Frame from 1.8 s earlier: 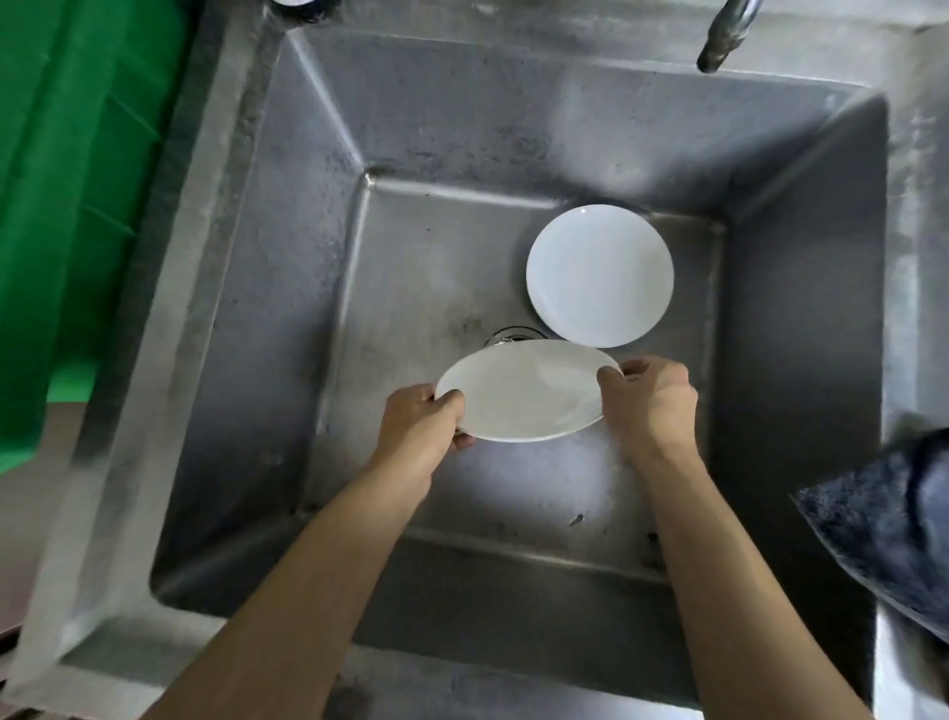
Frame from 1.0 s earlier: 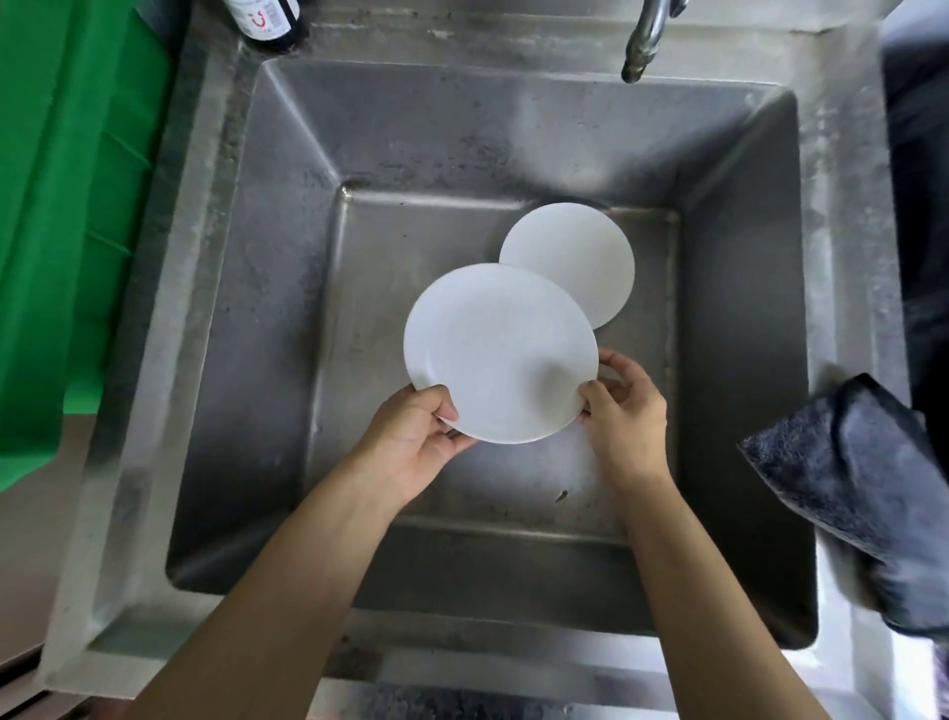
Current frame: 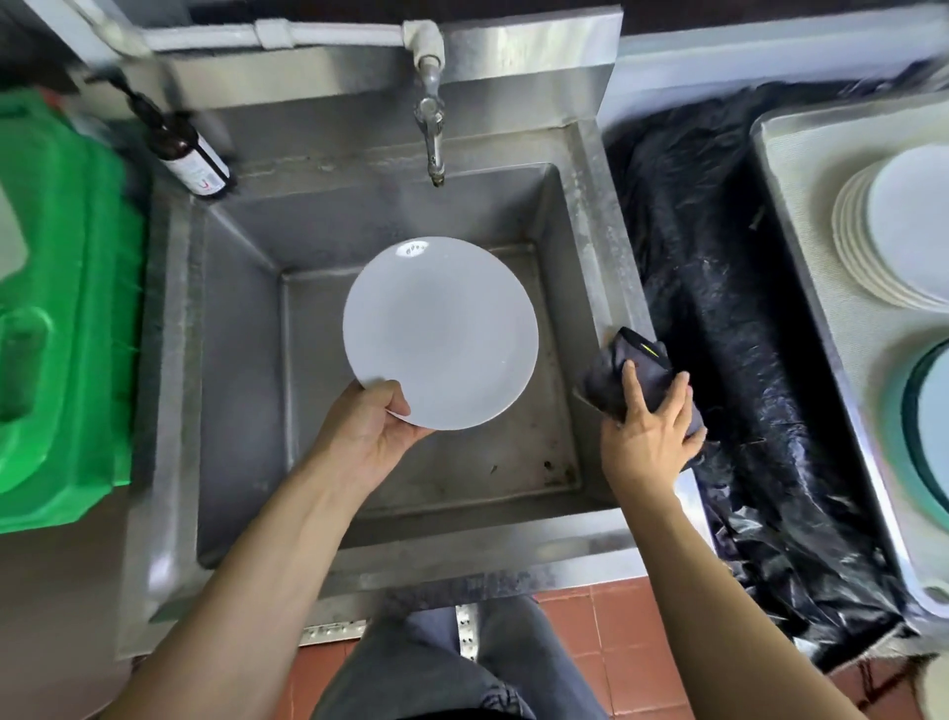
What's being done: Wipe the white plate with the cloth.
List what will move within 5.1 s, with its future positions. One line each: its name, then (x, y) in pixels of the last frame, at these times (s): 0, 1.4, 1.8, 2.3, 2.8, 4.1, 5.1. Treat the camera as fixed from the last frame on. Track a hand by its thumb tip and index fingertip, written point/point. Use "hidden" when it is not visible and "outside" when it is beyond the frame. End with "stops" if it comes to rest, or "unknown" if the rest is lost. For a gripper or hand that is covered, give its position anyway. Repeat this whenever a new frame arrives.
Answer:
white plate: (440, 333) (397, 340) (395, 306) (343, 240) (359, 246) (323, 230) (383, 267)
dark gray and yellow cloth: (638, 386) (450, 222) (404, 204) (432, 301) (425, 161) (397, 292) (314, 211)
left hand: (406, 416)/(421, 358) (347, 419)/(368, 365) (345, 394)/(362, 337) (303, 351)/(301, 314) (322, 349)/(310, 313) (273, 342)/(288, 286) (308, 381)/(337, 335)
right hand: (609, 417)/(630, 370) (425, 271)/(408, 183) (396, 259)/(371, 179) (439, 354)/(392, 303) (428, 221)/(408, 132) (395, 364)/(329, 301) (284, 263)/(205, 173)

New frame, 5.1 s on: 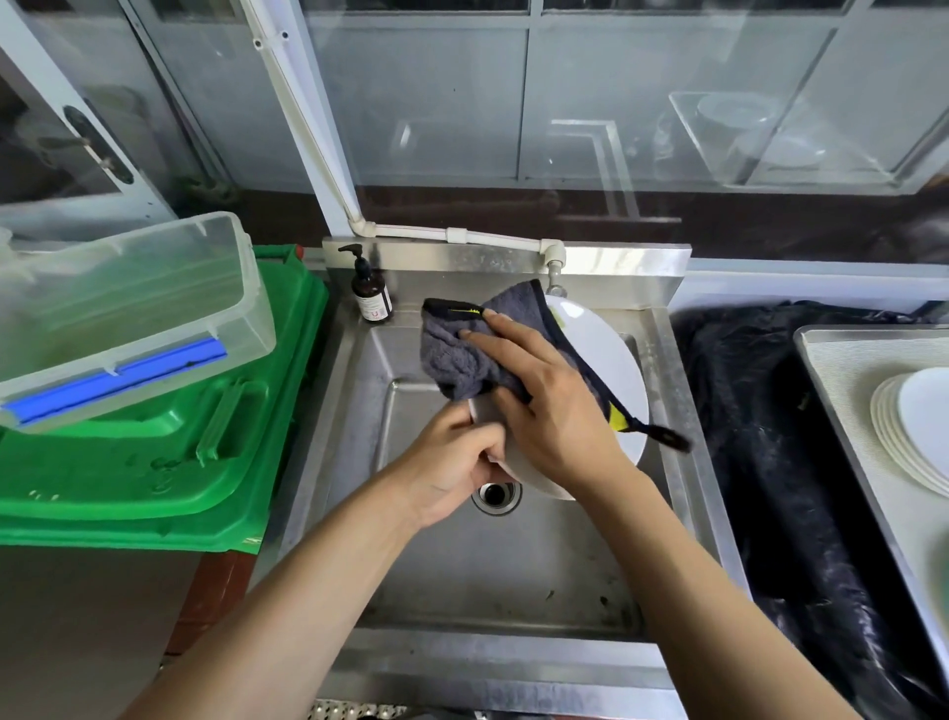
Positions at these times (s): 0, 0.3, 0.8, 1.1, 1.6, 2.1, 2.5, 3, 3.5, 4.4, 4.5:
white plate: (560, 395) (529, 372) (526, 354) (528, 350) (560, 348) (540, 382) (535, 396) (518, 405) (512, 377) stops
dark gray and yellow cloth: (504, 353) (572, 328) (541, 404) (551, 395) (616, 472) (601, 515) (643, 422) (512, 333) (506, 343) (559, 359) (538, 356)
left hand: (502, 457)/(520, 431) (482, 439)/(487, 412) (475, 418)/(479, 396) (487, 406)/(507, 376) (467, 396)/(467, 377) (481, 421)/(480, 367) (477, 434)/(490, 380) (483, 438)/(503, 402) (478, 416)/(504, 361) (474, 417)/(490, 378) (475, 419)/(495, 377)
right hand: (506, 384)/(478, 331) (598, 368)/(579, 324) (532, 449)/(536, 395) (558, 438)/(557, 392) (602, 386)/(615, 344) (602, 411)/(598, 399) (661, 399)/(642, 398) (531, 367)/(510, 336) (524, 390)/(503, 350) (577, 396)/(565, 355) (545, 393)/(531, 348)

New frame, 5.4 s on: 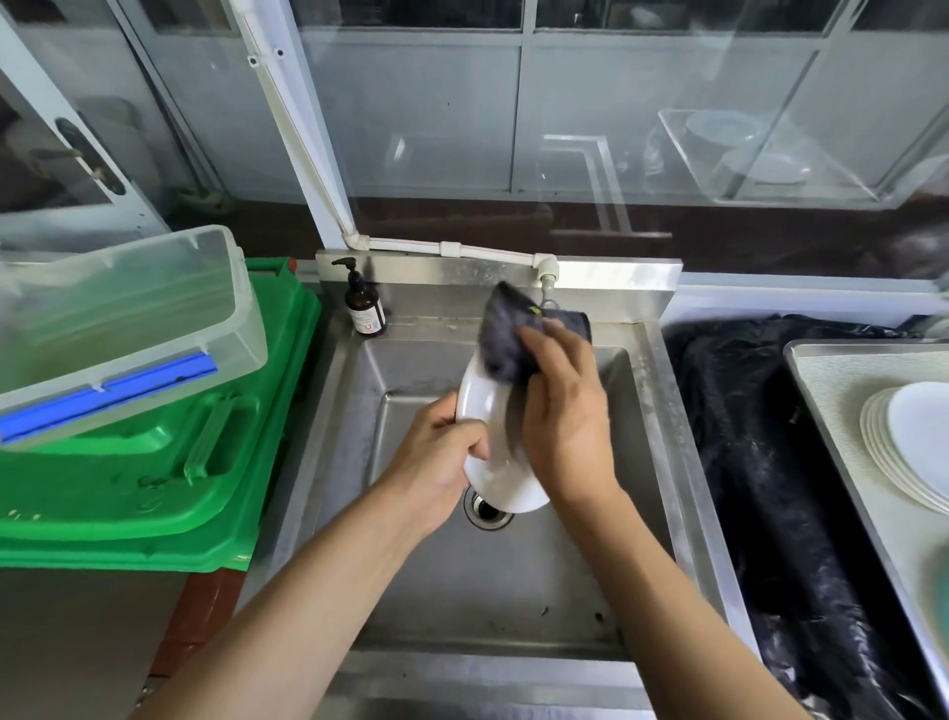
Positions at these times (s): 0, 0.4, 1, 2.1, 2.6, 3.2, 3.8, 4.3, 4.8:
white plate: (510, 417) (518, 395) (514, 378) (532, 404) (544, 457) (577, 465) (619, 464) (607, 471) (606, 478)
dark gray and yellow cloth: (526, 333) (550, 329) (523, 375) (611, 422) (548, 363) (682, 532) (677, 536) (666, 568) (666, 568)
left hand: (486, 452)/(500, 418) (477, 440)/(493, 406) (467, 436)/(492, 393) (472, 451)/(493, 416) (498, 486)/(522, 458) (545, 489)/(569, 456) (595, 493)/(615, 472) (585, 506)/(652, 487) (509, 489)/(538, 440)
right hand: (532, 369)/(511, 334) (569, 365)/(551, 328) (545, 405)/(524, 369) (637, 422)/(622, 382) (599, 399)/(572, 368) (689, 564)/(678, 525) (692, 563)/(686, 530) (689, 473)/(670, 493) (691, 525)/(671, 516)

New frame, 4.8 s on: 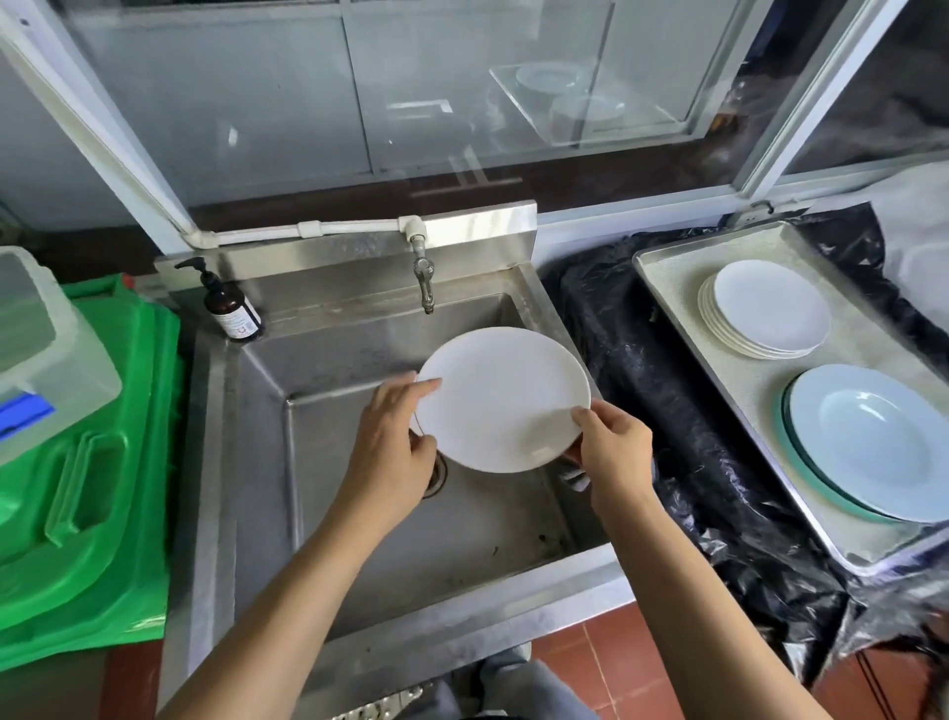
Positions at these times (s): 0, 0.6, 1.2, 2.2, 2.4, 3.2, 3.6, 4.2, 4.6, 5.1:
white plate: (503, 399) (534, 393) (662, 362) (731, 324) (737, 325) (752, 311) stops
left hand: (416, 435)/(432, 382) (452, 374)/(473, 364) (633, 322)/(646, 311) (761, 297)/(744, 291) (765, 301)/(751, 293) (668, 315)/(673, 297) (545, 358)/(560, 336) (421, 416)/(430, 395) (417, 424)/(417, 405) (419, 418)/(408, 405)
right hand: (580, 417)/(562, 413) (623, 404)/(624, 390) (782, 356)/(785, 340) (835, 308)/(822, 303) (840, 307)/(828, 302) (735, 295)/(721, 285) (618, 331)/(604, 320) (499, 396)/(489, 386) (483, 399)/(477, 390) (487, 403)/(485, 402)

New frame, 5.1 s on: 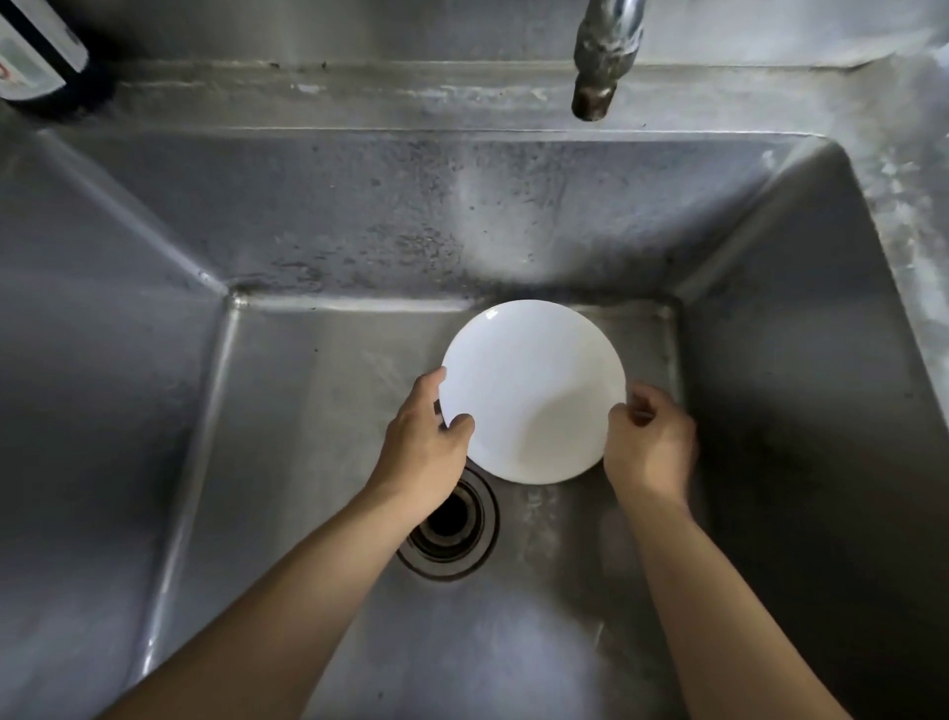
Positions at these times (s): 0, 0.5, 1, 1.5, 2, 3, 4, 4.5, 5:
white plate: (532, 390) (530, 392) (488, 481) (367, 637) outside hidden hidden hidden hidden
left hand: (465, 422)/(452, 372) (453, 428)/(445, 376) (376, 530)/(385, 487) outside/(253, 611) outside unknown
right hand: (628, 419)/(620, 411) (618, 409)/(624, 388) (601, 483)/(608, 461) (524, 695)/(521, 648) outside/(530, 717) outside unknown

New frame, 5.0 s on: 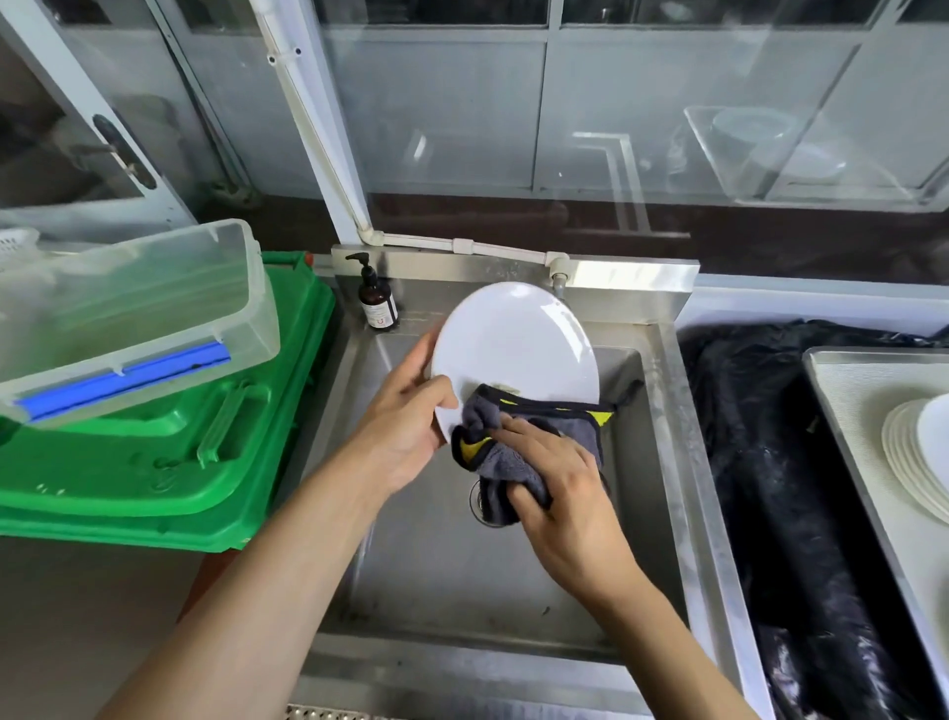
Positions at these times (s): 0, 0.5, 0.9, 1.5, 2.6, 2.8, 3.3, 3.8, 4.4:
white plate: (515, 374) (551, 433) (538, 413) (559, 432) (516, 398) (523, 399) (496, 351) (499, 348) (517, 343)
dark gray and yellow cloth: (525, 445) (596, 355) (540, 355) (542, 340) (542, 357) (525, 346) (521, 402) (524, 404) (597, 412)
left hand: (455, 409)/(466, 326) (487, 448)/(516, 369) (471, 424)/(496, 346) (487, 439)/(508, 350) (458, 424)/(472, 339) (467, 424)/(492, 352) (444, 391)/(446, 310) (450, 382)/(452, 314) (436, 396)/(448, 372)
right hand: (517, 479)/(491, 431) (590, 379)/(595, 320) (520, 395)/(514, 330) (524, 370)/(525, 326) (526, 386)/(526, 342) (507, 372)/(504, 327) (522, 432)/(513, 401) (512, 432)/(499, 388) (596, 380)/(585, 358)

